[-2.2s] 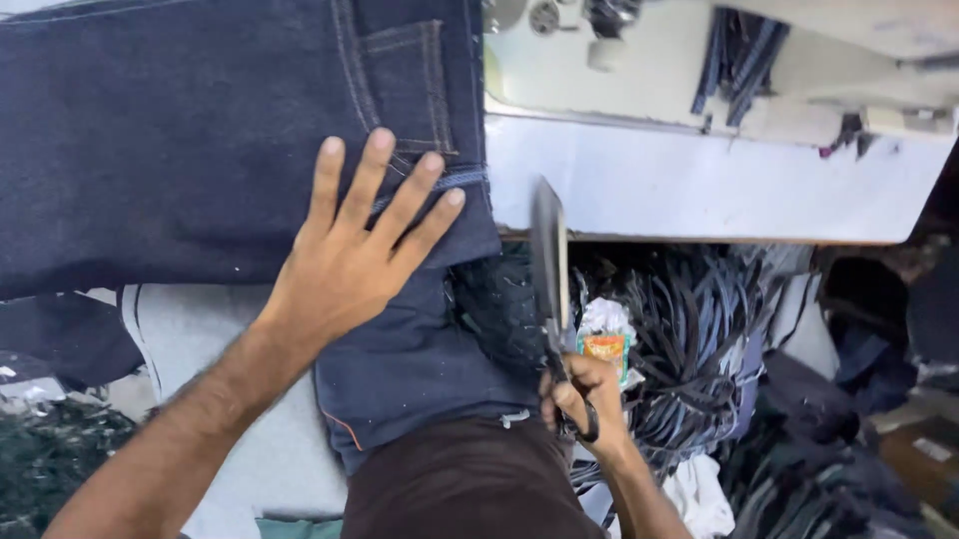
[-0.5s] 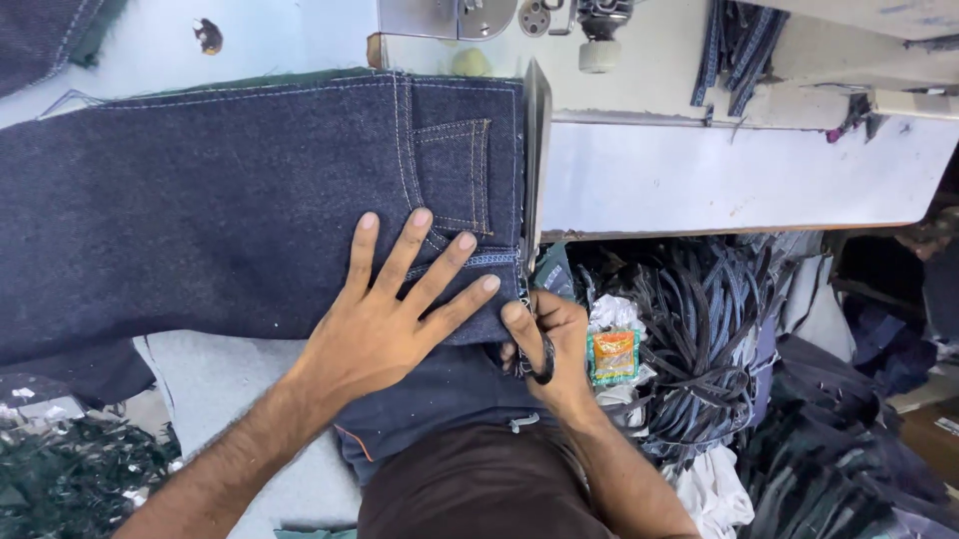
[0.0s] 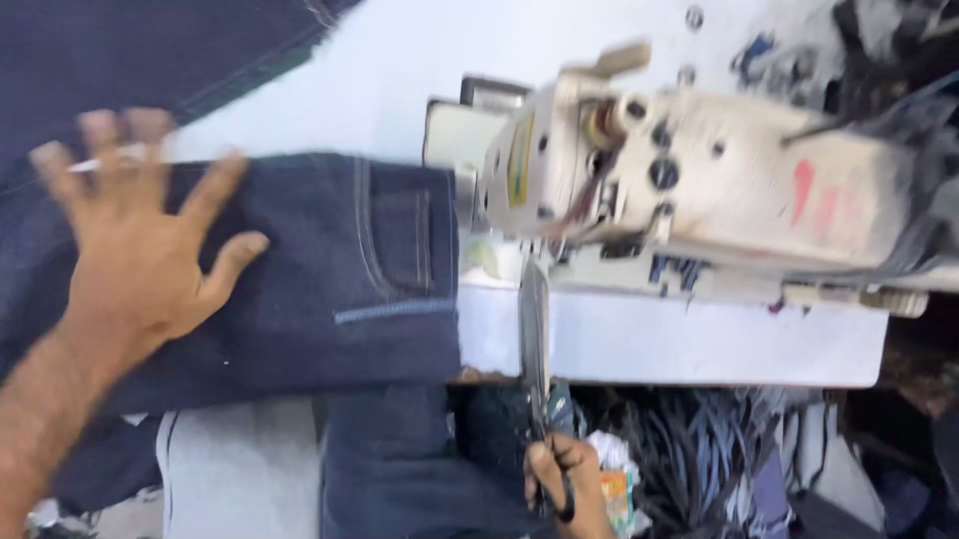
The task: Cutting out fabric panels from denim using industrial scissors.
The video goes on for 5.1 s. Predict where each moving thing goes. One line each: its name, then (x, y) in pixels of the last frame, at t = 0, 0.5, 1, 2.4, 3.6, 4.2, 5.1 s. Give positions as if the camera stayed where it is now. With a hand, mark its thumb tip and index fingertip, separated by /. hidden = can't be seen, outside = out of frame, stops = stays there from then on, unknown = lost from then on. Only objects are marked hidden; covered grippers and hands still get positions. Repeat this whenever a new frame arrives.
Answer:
large metal scissors: (538, 397) (552, 380) (542, 383) (494, 415) (475, 377) (451, 329) (424, 289)
denim panel with coin pocket: (225, 284) (264, 307) (247, 350) (255, 344) (221, 318) (208, 309) (192, 295)
left hand: (261, 236)/(232, 149) (338, 293)/(410, 294) (432, 392)/(433, 359) (439, 410)/(442, 394) (428, 432)/(433, 414) (426, 437)/(429, 419) (284, 268)/(229, 128)
right hand: (536, 450)/(534, 475) (541, 427)/(536, 452) (535, 440)/(533, 463) (502, 479)/(512, 481) (487, 437)/(501, 439) (442, 382)/(468, 397) (423, 337)/(459, 364)

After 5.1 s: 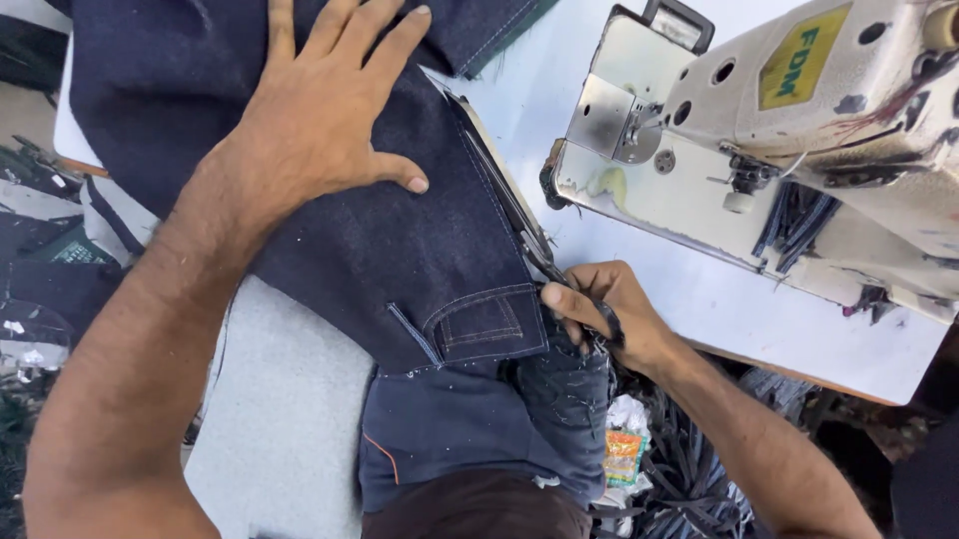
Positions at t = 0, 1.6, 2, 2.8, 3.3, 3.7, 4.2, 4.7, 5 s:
large metal scissors: (532, 243) (491, 45) (491, 45) (491, 45) (491, 45) (491, 45) (491, 45) (530, 180) (655, 326)
denim panel with coin pocket: (330, 195) (80, 399) outside (81, 469) (246, 450) (275, 415) (313, 507) stops
denim panel with gold B logo: (487, 30) (487, 30) (487, 30) (487, 30) (487, 30) (487, 30) (487, 30) (427, 253) (399, 358)
left hand: (420, 188)/(415, 21) outside/(253, 464) outside outside outside outside (223, 341)/(230, 297) unknown
right hand: (552, 291)/(571, 325) (390, 335)/(293, 344) (238, 415)/(200, 349) (295, 211)/(274, 196) (395, 197)/(386, 184) (408, 261)/(377, 244) (471, 321)/(450, 308) (541, 272)/(563, 231) (647, 385)/(662, 379)

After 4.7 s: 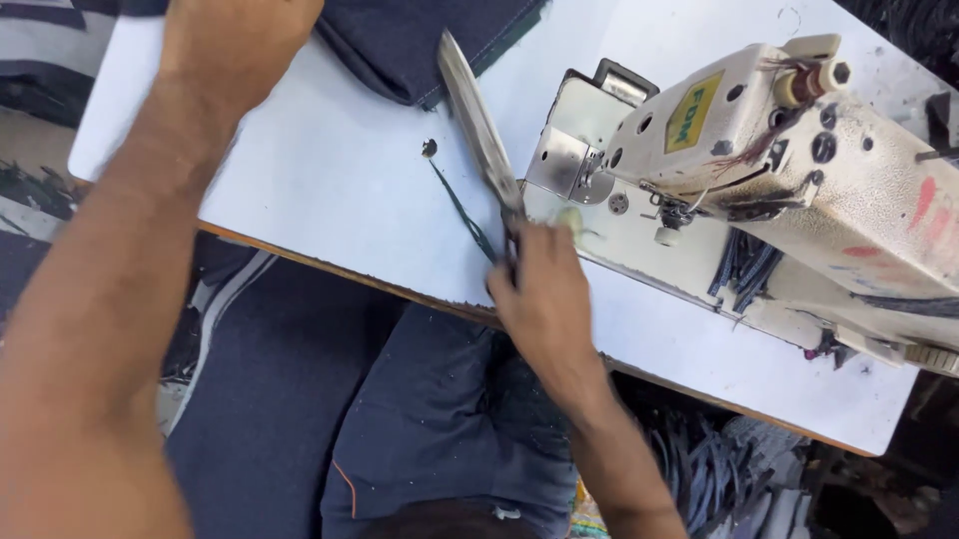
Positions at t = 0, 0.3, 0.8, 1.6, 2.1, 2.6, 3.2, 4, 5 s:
large metal scissors: (506, 195) (626, 343) (685, 315) (572, 410) (527, 415) (521, 412) (509, 388) (500, 372) (510, 324)
denim panel with gold B logo: (376, 192) (352, 317) (420, 334) (368, 246) (386, 246) stops
right hand: (502, 266)/(523, 229) (610, 393)/(628, 391) (665, 382)/(693, 372) (546, 447)/(535, 468) (494, 460)/(535, 466) (487, 451)/(535, 453) (482, 418)/(521, 435) (475, 415)/(489, 427) (492, 351)/(489, 374)

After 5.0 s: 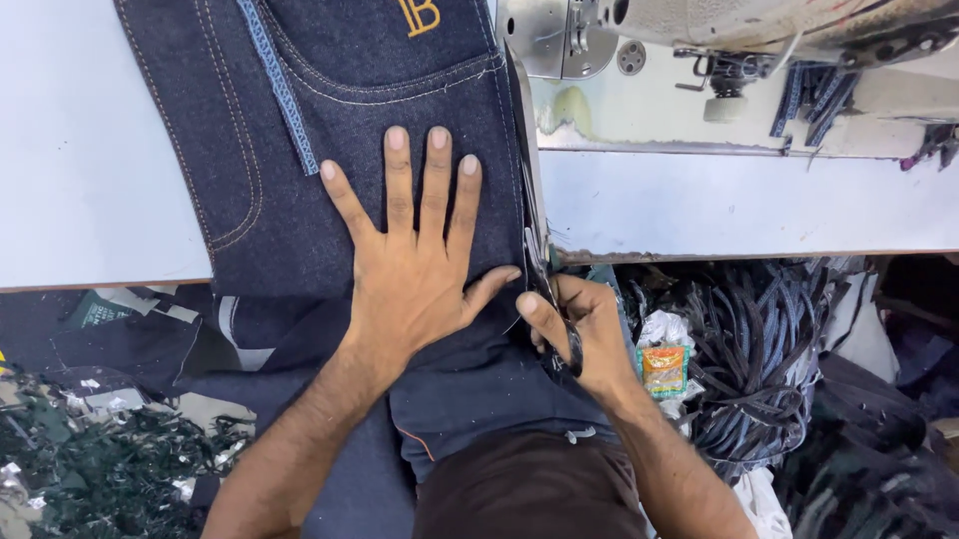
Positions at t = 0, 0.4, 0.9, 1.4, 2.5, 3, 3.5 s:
large metal scissors: (538, 247) (544, 250) (549, 321) (534, 292) (563, 276) (593, 301) (551, 240)
denim panel with gold B logo: (360, 217) (366, 224) (357, 252) (352, 265) (355, 260) (199, 307) (251, 298)
left hand: (513, 271)/(469, 162) (513, 252)/(471, 150) (522, 202)/(513, 94) (511, 180)/(519, 94) (497, 176)/(487, 93) (365, 242)/(402, 188) (377, 231)/outside
right hand: (528, 301)/(531, 321) (529, 302)/(545, 336) (589, 382)/(550, 401) (519, 349)/(524, 358) (558, 333)/(563, 365) (598, 351)/(596, 366) (609, 285)/(636, 303)

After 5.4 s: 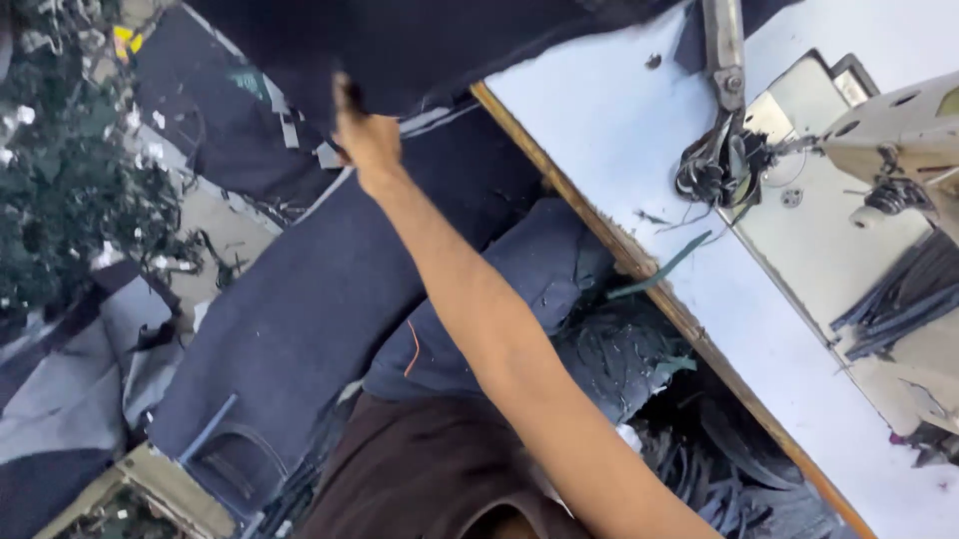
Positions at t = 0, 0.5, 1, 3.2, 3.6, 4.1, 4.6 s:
denim panel with gold B logo: (390, 45) (224, 151) (263, 269) (369, 353) stops
denim panel with coin pocket: hidden hidden hidden hidden (452, 154) (515, 212) (590, 209)
right hand: (333, 73)/(337, 103) (499, 91)/(505, 75) (506, 176)/(486, 171) (739, 398)/(786, 386) (504, 290)/(458, 271) (650, 300)/(662, 288) (715, 252)/(729, 241)

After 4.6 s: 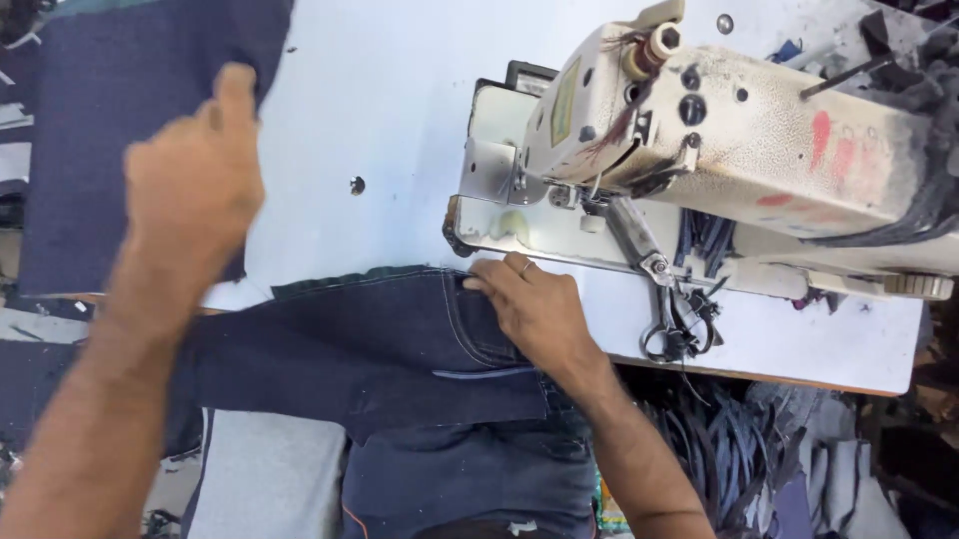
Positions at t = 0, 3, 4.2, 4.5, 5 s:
large metal scissors: (655, 266) (554, 447) (510, 408) (504, 388) (504, 365)
denim panel with coin pocket: (352, 344) hidden (361, 333) (361, 331) (363, 307)
dark denim panel: (135, 120) hidden (252, 241) stops
right hand: (476, 288)/(480, 273) (580, 504)/(603, 518) (503, 460)/(510, 469) (492, 432)/(496, 430) (501, 416)/(513, 441)

